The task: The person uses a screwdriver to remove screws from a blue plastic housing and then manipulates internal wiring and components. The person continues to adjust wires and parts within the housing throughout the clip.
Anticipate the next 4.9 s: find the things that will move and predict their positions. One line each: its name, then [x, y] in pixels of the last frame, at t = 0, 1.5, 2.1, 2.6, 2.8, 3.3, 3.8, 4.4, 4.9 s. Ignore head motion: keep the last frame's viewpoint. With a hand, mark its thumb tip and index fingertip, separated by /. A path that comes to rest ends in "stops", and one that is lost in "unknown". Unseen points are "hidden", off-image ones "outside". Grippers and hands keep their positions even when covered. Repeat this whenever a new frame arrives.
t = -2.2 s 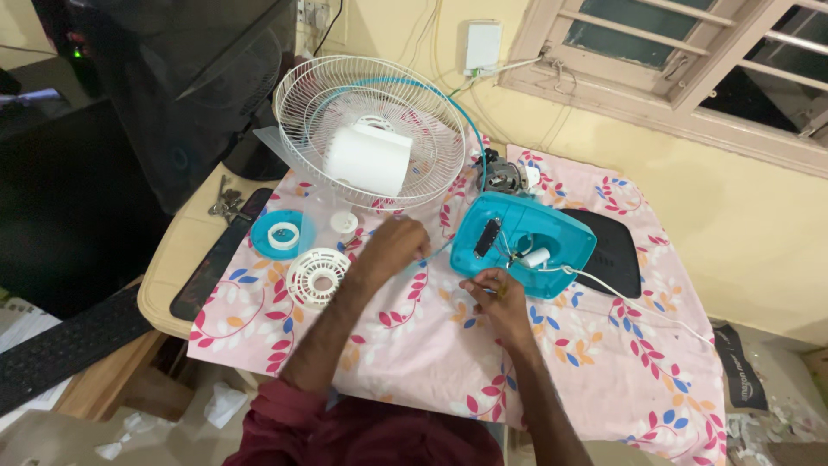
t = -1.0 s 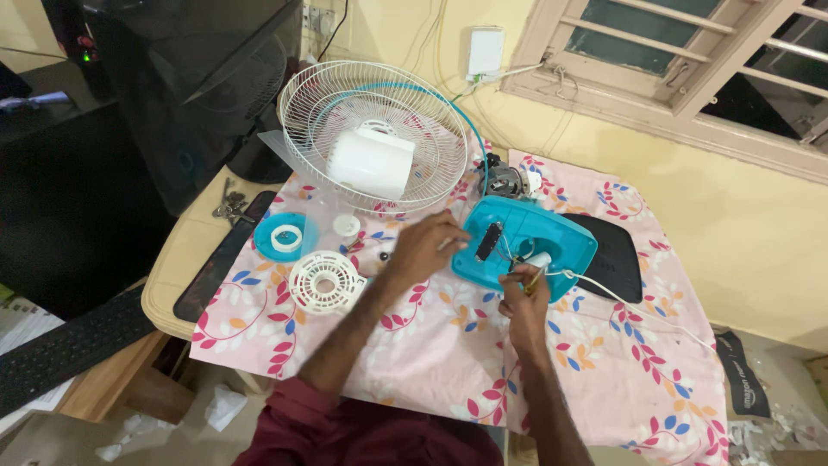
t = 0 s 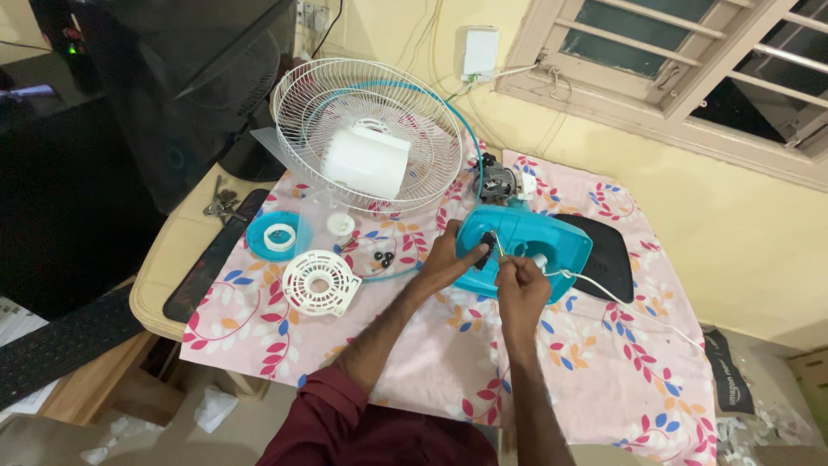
right hand: [506, 262]/[501, 262] [501, 269]/[497, 266] [494, 260]/[512, 247] [495, 259]/[505, 262] [495, 258]/[503, 261] [491, 261]/[499, 253] [496, 253]/[503, 255] [489, 256]/[504, 244] [497, 253]/[498, 252]

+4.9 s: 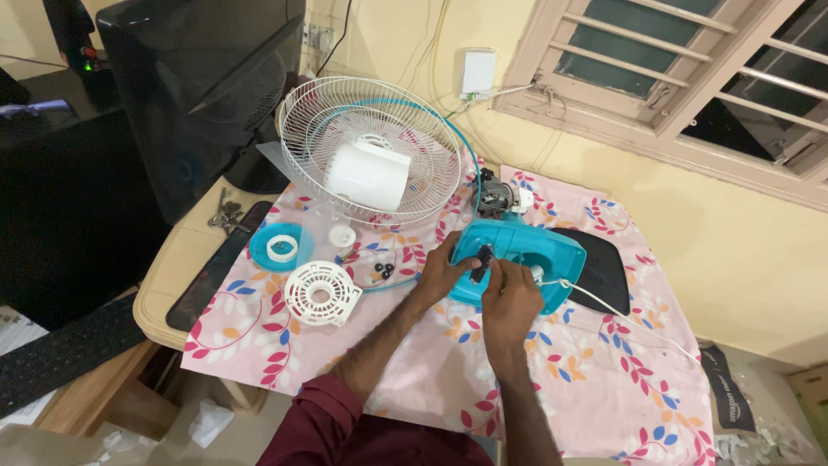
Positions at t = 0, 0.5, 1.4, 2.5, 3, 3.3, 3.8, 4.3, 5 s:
right hand: [496, 262]/[497, 262] [491, 267]/[501, 258] [500, 282]/[492, 265] [501, 274]/[503, 269] [496, 271]/[504, 266] [491, 268]/[499, 271] [496, 274]/[496, 266] stops

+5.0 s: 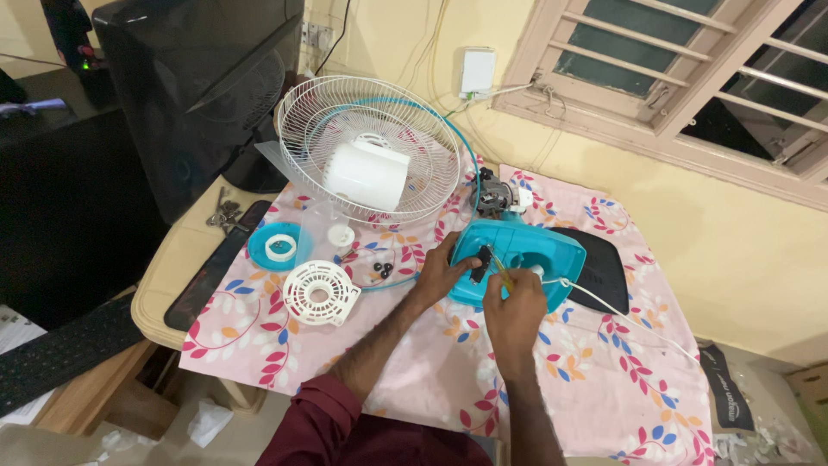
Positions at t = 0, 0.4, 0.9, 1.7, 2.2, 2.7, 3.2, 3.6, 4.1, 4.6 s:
right hand: [497, 274]/[505, 274] [493, 277]/[495, 280] [491, 275]/[495, 258] [494, 274]/[506, 281] [495, 279]/[497, 271] [496, 274]/[504, 281] [494, 275]/[500, 272] [487, 269]/[496, 271] [493, 269]/[500, 286] [491, 274]/[503, 283]

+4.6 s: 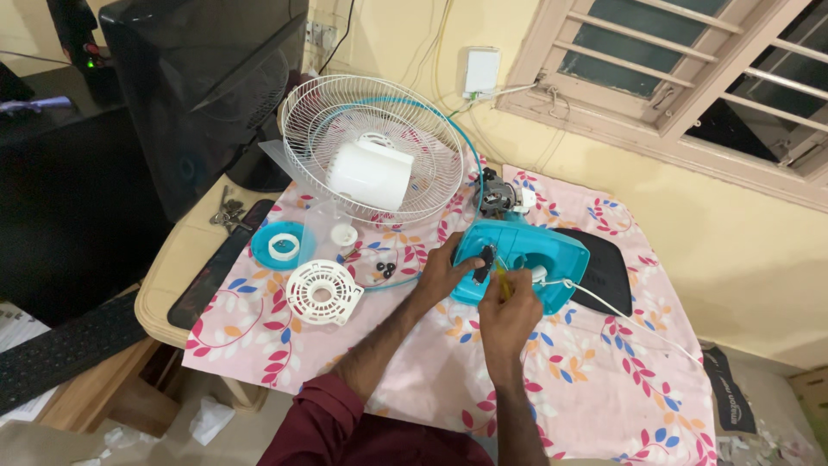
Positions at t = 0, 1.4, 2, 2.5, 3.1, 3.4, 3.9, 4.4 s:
right hand: [493, 274]/[505, 284] [494, 274]/[502, 271] [497, 269]/[508, 277] [492, 272]/[501, 277] [499, 269]/[506, 277] [499, 270]/[511, 271] [495, 276]/[497, 268] [499, 276]/[511, 269]

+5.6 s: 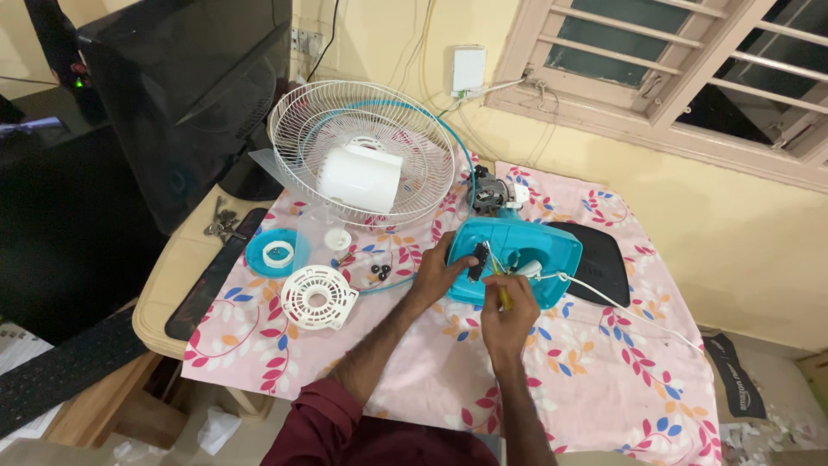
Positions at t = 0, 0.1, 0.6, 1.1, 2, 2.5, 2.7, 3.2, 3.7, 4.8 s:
yellow-handled screwdriver: [501, 283] [501, 277] [485, 262] [480, 270] [497, 273] [495, 271] [494, 272] [509, 276] [511, 275] [504, 287]
left hand: [476, 260]/[463, 236] [476, 260]/[462, 237] [473, 261]/[462, 239] [472, 260]/[464, 237] [464, 258]/[463, 234] [458, 261]/[471, 251] [459, 260]/[468, 253] [429, 235]/[431, 232] [393, 251]/[393, 254] [479, 275]/[460, 246]
right hand: [492, 283]/[490, 279] [494, 274]/[507, 271] [479, 244]/[488, 248] [477, 250]/[493, 243] [480, 259]/[481, 256] [477, 258]/[478, 253] [477, 259]/[476, 256] [496, 258]/[499, 256] [499, 259]/[502, 256] [485, 274]/[491, 272]

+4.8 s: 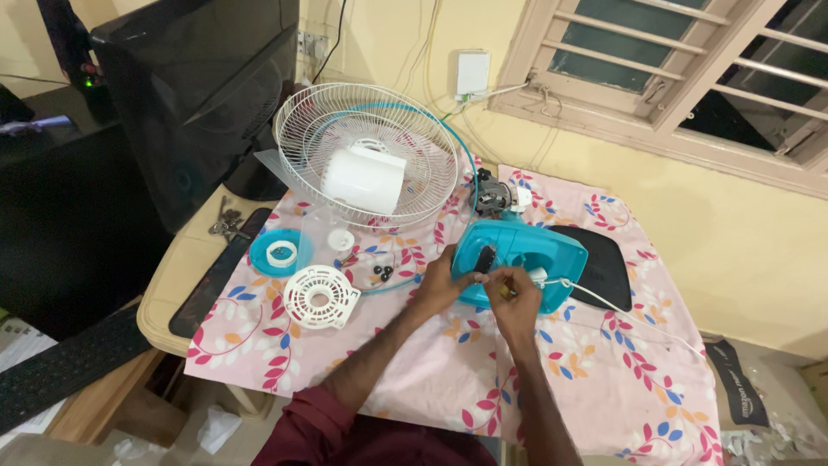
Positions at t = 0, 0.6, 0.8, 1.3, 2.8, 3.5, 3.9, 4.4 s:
yellow-handled screwdriver: [506, 290] [495, 298] [488, 303] [482, 310] [479, 307] [477, 312] [482, 309] [485, 309]
left hand: [481, 279]/[463, 250] [475, 273]/[467, 260] [474, 273]/[462, 265] stops
right hand: [487, 277]/[493, 276] [489, 307]/[487, 299] [482, 313]/[488, 301] [481, 318]/[481, 318] [474, 312]/[478, 315] [473, 317]/[472, 308] [479, 312]/[487, 305] [482, 306]/[480, 309]

